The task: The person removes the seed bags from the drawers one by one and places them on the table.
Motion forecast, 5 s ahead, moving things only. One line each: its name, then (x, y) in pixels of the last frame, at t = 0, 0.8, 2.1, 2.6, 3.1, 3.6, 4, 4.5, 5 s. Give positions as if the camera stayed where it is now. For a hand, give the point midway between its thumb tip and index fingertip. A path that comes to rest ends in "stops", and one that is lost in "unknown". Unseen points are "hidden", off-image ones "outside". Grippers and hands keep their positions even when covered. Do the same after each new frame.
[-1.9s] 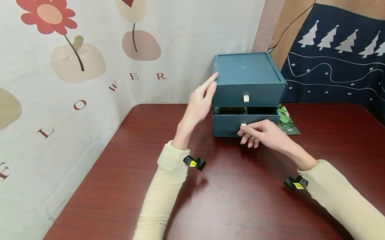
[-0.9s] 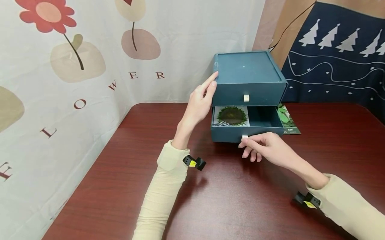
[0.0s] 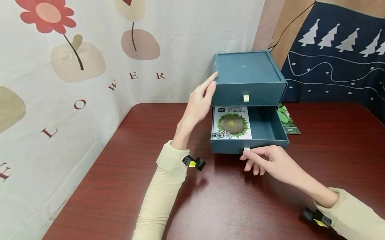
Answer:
teal drawer with white pull tab: (251, 138) (252, 141) (252, 150) stops
right hand: (239, 158) (238, 165) (250, 141) (247, 117) (241, 124) (241, 130) (240, 123) (245, 116) (249, 115)

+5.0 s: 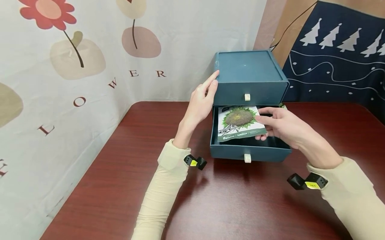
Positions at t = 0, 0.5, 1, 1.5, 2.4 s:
sunflower seed bag: (240, 121) (242, 131) (250, 133) (266, 131) (298, 120)
right hand: (250, 114) (254, 122) (262, 124) (279, 122) (312, 110)

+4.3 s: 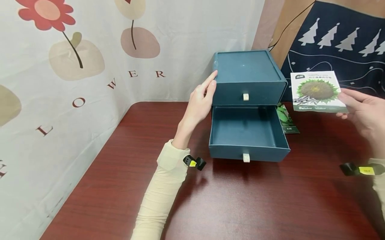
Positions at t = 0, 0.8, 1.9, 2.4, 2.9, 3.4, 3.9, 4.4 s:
sunflower seed bag: (317, 91) (311, 106) (303, 115) stops
right hand: (334, 92) (322, 108) (315, 120) unknown

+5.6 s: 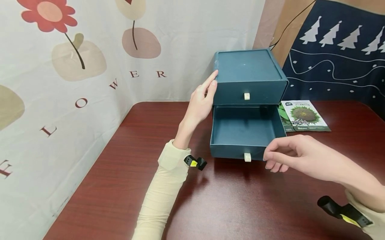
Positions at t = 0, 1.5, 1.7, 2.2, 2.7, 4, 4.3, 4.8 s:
teal drawer with white pull tab: (249, 139) (249, 136) (249, 134) (249, 129) (248, 124) (246, 112) stops
right hand: (263, 160) (237, 165) (237, 159) (238, 148) (237, 141) (234, 121) (236, 125) (238, 136)

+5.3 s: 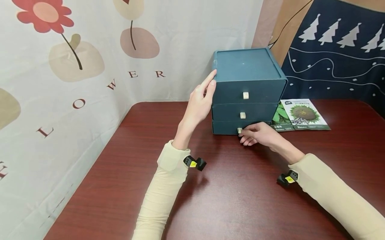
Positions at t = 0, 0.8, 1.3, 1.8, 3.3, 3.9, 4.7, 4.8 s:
teal drawer with white pull tab: (240, 127) (242, 135) (245, 144) (248, 151) (248, 167) stops
mixed flower seed bag: hidden (230, 134) (230, 134) (230, 134) (230, 134) (229, 148) (229, 145) (229, 145)
right hand: (235, 135) (237, 148) (240, 159) (241, 173) (246, 145) (243, 147) stops

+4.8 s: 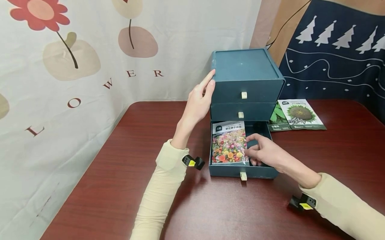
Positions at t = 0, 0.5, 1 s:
mixed flower seed bag: (229, 143) (232, 139) (244, 142)
right hand: (239, 146) (244, 139) (256, 138)

